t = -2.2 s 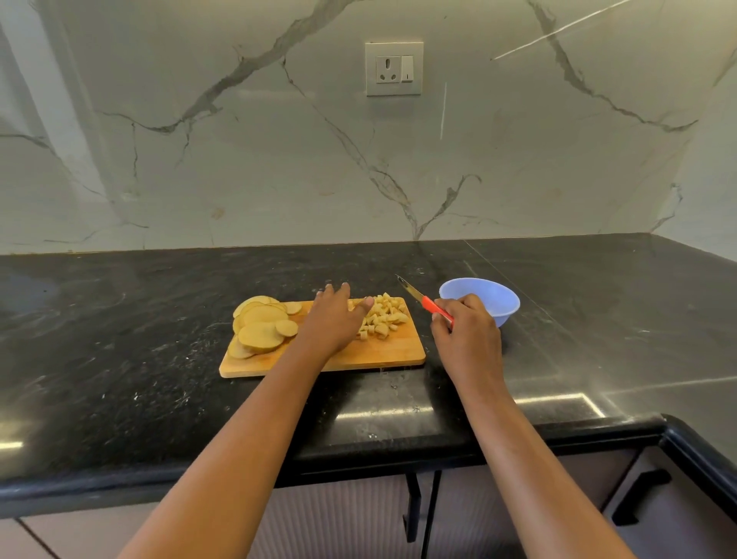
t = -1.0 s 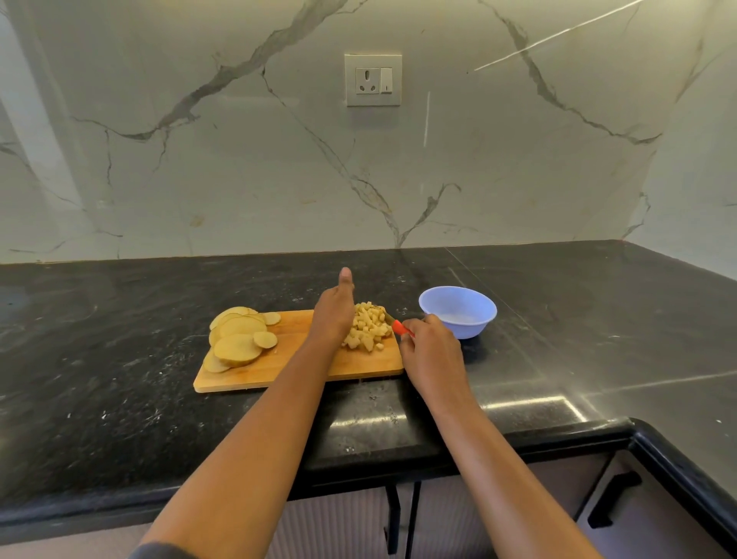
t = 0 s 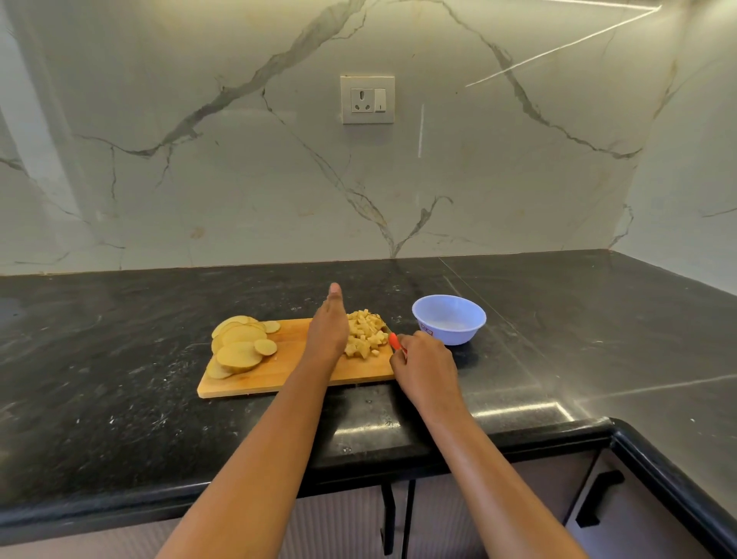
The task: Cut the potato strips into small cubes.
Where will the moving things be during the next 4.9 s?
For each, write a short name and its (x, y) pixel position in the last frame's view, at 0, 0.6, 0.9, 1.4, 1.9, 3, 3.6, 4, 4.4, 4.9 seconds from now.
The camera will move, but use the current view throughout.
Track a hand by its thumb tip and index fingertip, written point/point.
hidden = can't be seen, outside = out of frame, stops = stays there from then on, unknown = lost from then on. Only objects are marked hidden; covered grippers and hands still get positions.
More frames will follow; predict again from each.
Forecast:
small red-handled knife: (393, 339) (389, 341) (389, 341) (384, 331) (383, 331) (399, 345) (402, 334) (388, 324) (394, 321) (318, 316)
left hand: (336, 284)/(335, 296) (345, 346)/(332, 329) (340, 343)/(335, 330) (345, 310)/(336, 283) (367, 307)/(365, 295) (324, 317)/(328, 305) (317, 316)/(322, 301) (267, 309)/(278, 290) (234, 314)/(241, 295) (275, 354)/(265, 325)
right hand: (397, 340)/(394, 338) (393, 346)/(389, 324) (395, 347)/(390, 329) (394, 343)/(388, 319) (394, 338)/(391, 324) (409, 357)/(400, 333) (420, 349)/(407, 324) (406, 333)/(394, 313) (414, 337)/(399, 312) (337, 339)/(326, 309)

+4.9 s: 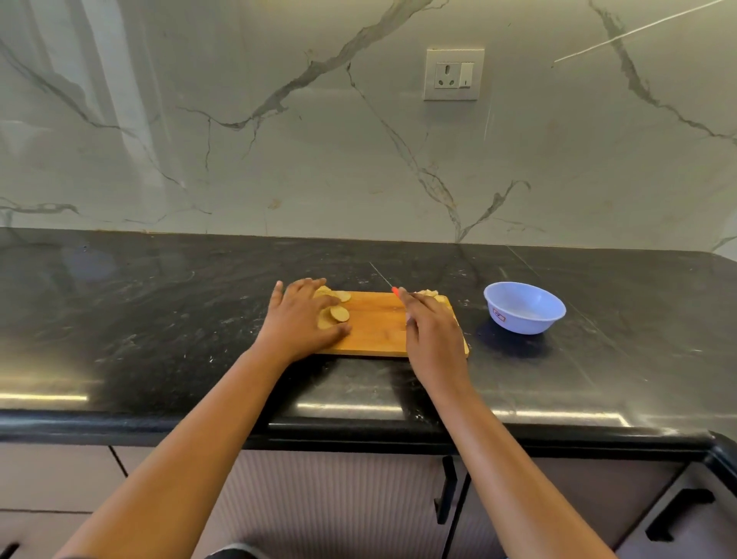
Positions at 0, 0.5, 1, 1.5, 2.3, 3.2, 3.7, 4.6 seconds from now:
small red-handled knife: (395, 289) (415, 290) (439, 294) (453, 300) (479, 304) (486, 306) (475, 306) (423, 313)
small round potato slice: (340, 312) (333, 309) (376, 308) (384, 321) (384, 321) (384, 321) (384, 321) (382, 315)
left hand: (349, 321)/(340, 294) (346, 311)/(336, 294) (393, 315)/(376, 294) (342, 320)/(349, 314) (374, 338)/(370, 342) (432, 290)/(432, 286) (408, 291)/(412, 286) (387, 313)/(379, 302)
right hand: (412, 313)/(403, 283) (430, 310)/(422, 282) (454, 312)/(449, 287) (469, 315)/(465, 293) (497, 318)/(490, 299) (503, 320)/(501, 300) (490, 319)/(486, 298) (439, 315)/(430, 296)

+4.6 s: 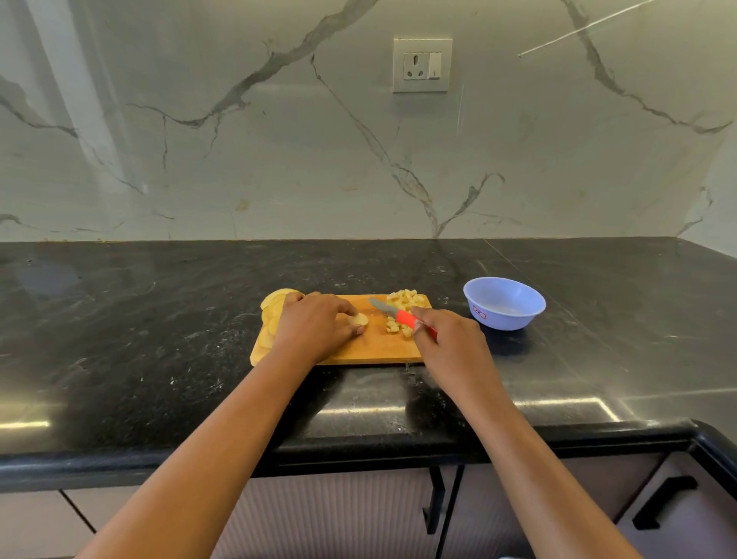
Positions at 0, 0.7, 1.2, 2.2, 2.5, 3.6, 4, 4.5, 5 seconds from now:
small red-handled knife: (402, 316) (385, 317) (376, 325) (376, 323) (375, 335) (369, 323) (359, 326) (383, 352) (405, 324)
left hand: (364, 317)/(355, 305) (355, 329)/(364, 315) (356, 329)/(362, 315) (355, 328)/(362, 317) (358, 327)/(361, 316) (352, 323)/(359, 318) (352, 325)/(360, 320) (349, 326)/(355, 320) (341, 317)/(355, 292)
right hand: (418, 318)/(408, 298) (396, 317)/(381, 304) (390, 333)/(384, 334) (386, 331)/(379, 321) (386, 342)/(382, 346) (376, 324)/(363, 311) (366, 326)/(362, 330) (393, 354)/(376, 338) (414, 338)/(406, 313)

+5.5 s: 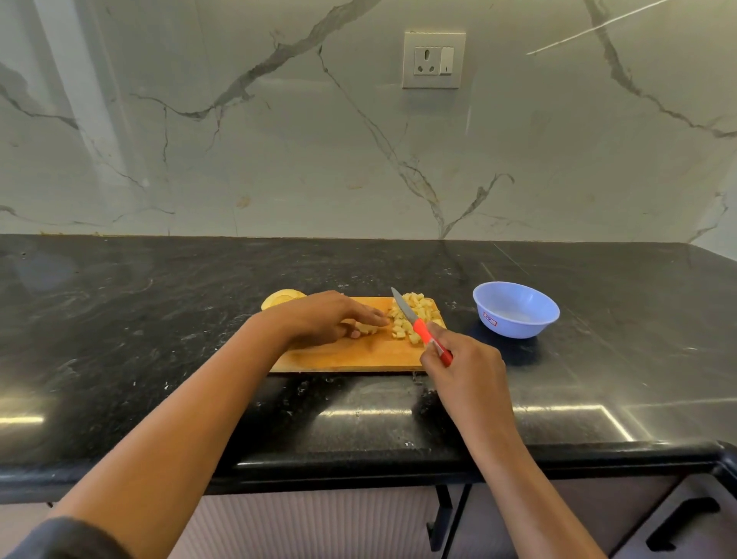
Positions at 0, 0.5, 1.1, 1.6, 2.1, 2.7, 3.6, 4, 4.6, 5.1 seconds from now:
small red-handled knife: (420, 327) (415, 327) (402, 344) (401, 344) (398, 341) (392, 338) (393, 353) (397, 335) (371, 335) (396, 342)
left hand: (357, 332)/(390, 319) (372, 327)/(373, 310) (356, 317)/(347, 330) (376, 321)/(368, 311) (375, 321)/(366, 316) (372, 322)/(367, 314) (372, 318)/(368, 317) (371, 320)/(361, 308) (368, 319)/(362, 314) (366, 319)/(366, 309)
right hand: (427, 341)/(424, 314) (425, 343)/(419, 316) (405, 350)/(399, 320) (404, 349)/(398, 318) (400, 374)/(398, 347) (400, 334)/(388, 312) (395, 357)/(387, 317) (399, 337)/(391, 305) (373, 342)/(368, 315) (404, 373)/(395, 338)

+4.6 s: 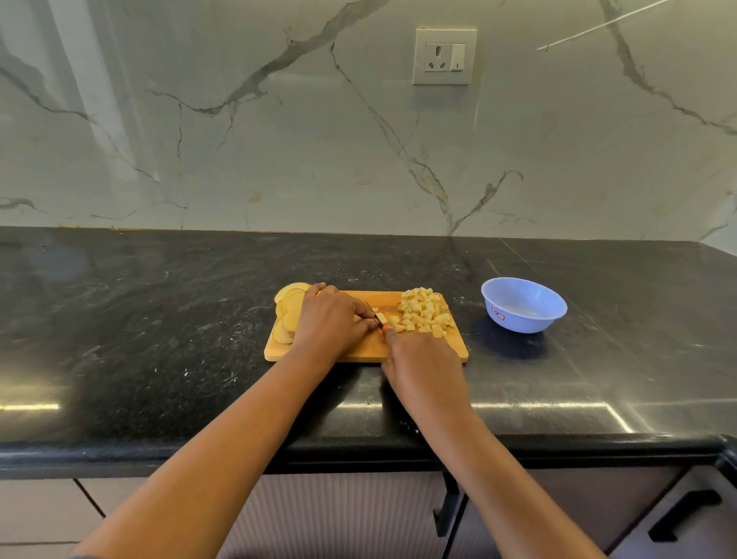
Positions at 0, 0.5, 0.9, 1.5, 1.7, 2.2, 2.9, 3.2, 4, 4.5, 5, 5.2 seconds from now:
small red-handled knife: (382, 327) (407, 334) (442, 318) (449, 316) (450, 315) (452, 316) (437, 309) (442, 307) (448, 308) stops
left hand: (379, 312)/(373, 307) (377, 312)/(377, 302) (388, 311)/(391, 297) (401, 299)/(406, 279) (405, 301)/(410, 291) (392, 290)/(399, 279) (380, 301)/(387, 272) (370, 296)/(372, 283) (404, 318)/(390, 300) (394, 316)/(387, 315) (400, 334)/(390, 322) (420, 342)/(409, 321)
right hand: (385, 334)/(379, 308) (414, 364)/(405, 330) (448, 331)/(442, 302) (456, 329)/(448, 302) (457, 330)/(451, 301) (457, 329)/(453, 303) (462, 346)/(445, 309) (463, 341)/(450, 307) (464, 333)/(455, 303) stops

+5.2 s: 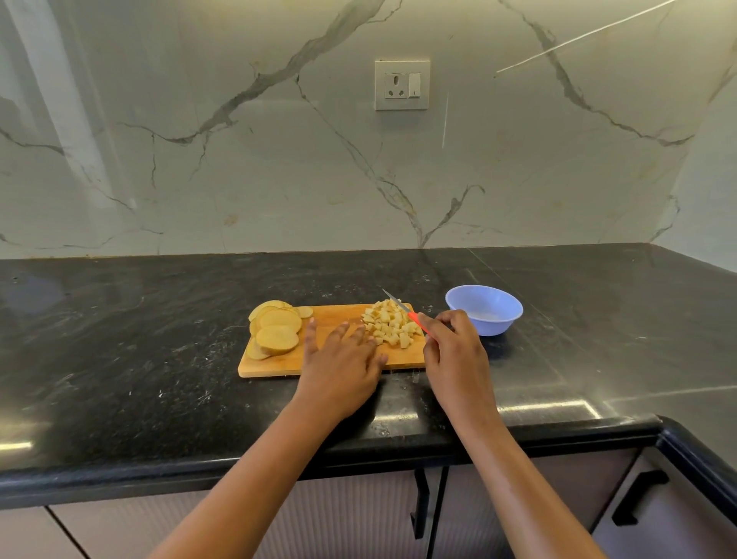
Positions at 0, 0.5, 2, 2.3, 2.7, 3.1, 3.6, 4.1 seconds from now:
small red-handled knife: (412, 316) (412, 316) (383, 295) (372, 322) (372, 337) (364, 339) (374, 331) (356, 339)
small round potato slice: (304, 311) (304, 311) (304, 311) (342, 335) stops
left hand: (386, 349)/(377, 331) (364, 321)/(353, 313) (335, 317)/(349, 311) (338, 345)/(350, 330) (339, 347)/(348, 335) (341, 345)/(343, 338) stops
right hand: (431, 339)/(420, 311) (429, 337)/(418, 310) (398, 311)/(393, 290) (386, 331)/(376, 309) (385, 342)/(372, 320) (373, 345)/(357, 325) (383, 340)/(366, 316) (364, 347)/(348, 325)

